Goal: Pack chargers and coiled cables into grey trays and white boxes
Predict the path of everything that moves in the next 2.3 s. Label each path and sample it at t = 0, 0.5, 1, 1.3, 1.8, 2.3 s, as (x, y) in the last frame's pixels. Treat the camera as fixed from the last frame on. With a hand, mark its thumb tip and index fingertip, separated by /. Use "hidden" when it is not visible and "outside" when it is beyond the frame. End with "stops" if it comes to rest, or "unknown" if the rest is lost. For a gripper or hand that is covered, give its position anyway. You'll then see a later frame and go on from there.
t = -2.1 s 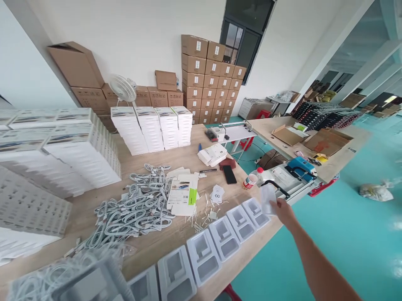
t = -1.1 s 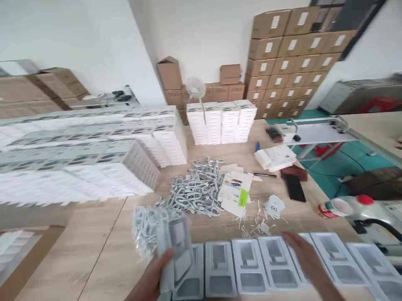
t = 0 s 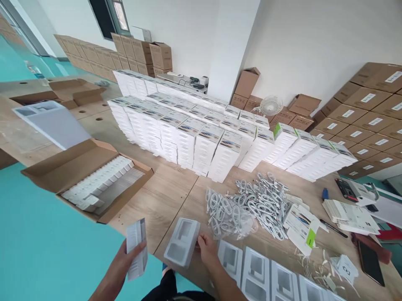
stack of grey trays: (136, 248) (165, 232) (171, 222) (172, 190) (173, 184) (173, 184)
grey plastic tray: (182, 242) (173, 222) (173, 222) (173, 222) (176, 229) (169, 233)
grey plastic tray: hidden hidden (176, 219) (206, 230) (198, 240) (193, 251)
left hand: (146, 237)/(138, 233) (170, 224)/(177, 217) (174, 211)/(181, 211) (177, 190)/(165, 178) (173, 243)/(190, 227) (172, 257)/(190, 240)
right hand: (197, 234)/(196, 239) (161, 239)/(159, 237) (181, 226)/(181, 233) (217, 238)/(215, 243) (209, 252)/(212, 241) (201, 279)/(199, 264)

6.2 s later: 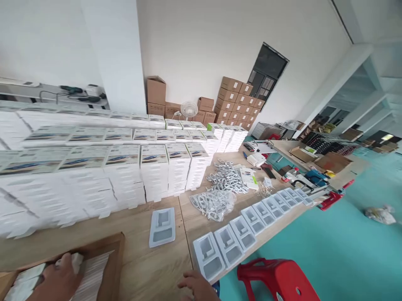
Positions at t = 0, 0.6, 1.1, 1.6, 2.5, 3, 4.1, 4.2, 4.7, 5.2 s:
white charger: hidden hidden (142, 242) (179, 251) (186, 270) (206, 248) stops
white charger: hidden hidden (139, 254) (172, 264) (175, 289) (188, 285) (219, 254) (221, 247) (226, 234) (227, 238)
white charger: hidden hidden (136, 265) (167, 279) (168, 293) (178, 291) (213, 260) (216, 256) (228, 253) (239, 233)
white charger: hidden hidden (135, 279) (165, 296) (163, 296) (178, 288) (224, 251) (227, 248) (237, 244) (249, 235)
right hand: outside/(177, 286) outside/(172, 290) (181, 244)/(165, 252) (181, 251)/(167, 258) (189, 282)/(187, 268) (211, 254)/(202, 248) (223, 266)/(220, 254) (228, 253)/(225, 242) (232, 241)/(226, 235) (247, 235)/(241, 229)

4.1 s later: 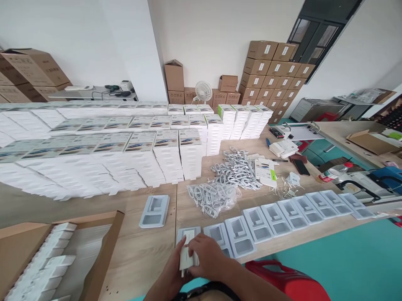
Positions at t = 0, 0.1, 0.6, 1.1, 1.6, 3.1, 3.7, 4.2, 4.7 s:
white charger: (193, 255) (198, 248) (215, 232) stops
white charger: (187, 258) (193, 254) (211, 253) (229, 235) (237, 223) stops
white charger: (183, 261) (189, 258) (205, 255) (221, 249) (225, 242) hidden (253, 213) (252, 210) (251, 207)
left hand: (188, 236)/(192, 248) (192, 237)/(197, 248) (211, 247)/(211, 246) (222, 240)/(221, 239) (226, 240)/(220, 231) outside unknown
right hand: (190, 271)/(190, 257) (201, 257)/(201, 245) (218, 242)/(212, 233) (235, 242)/(230, 232) (241, 230)/(235, 225) unknown

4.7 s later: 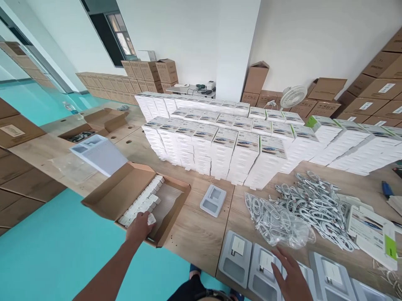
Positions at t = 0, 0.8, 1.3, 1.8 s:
white charger: (151, 219) (254, 247) (382, 278) (386, 280)
right hand: (273, 262)/(269, 251) (256, 260)/(263, 255) (389, 291)/(381, 279) (374, 285)/(369, 272)

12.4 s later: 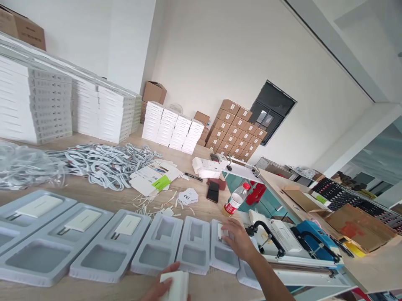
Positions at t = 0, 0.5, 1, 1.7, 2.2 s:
white charger: hidden (191, 260) (197, 230) (194, 236) hidden
white charger: hidden (179, 283) (164, 272) (166, 274) (164, 232)
right hand: (225, 238)/(222, 232) (198, 267)/(195, 256) (200, 236)/(197, 228) (174, 293)/(167, 275) (167, 238)/(161, 225)

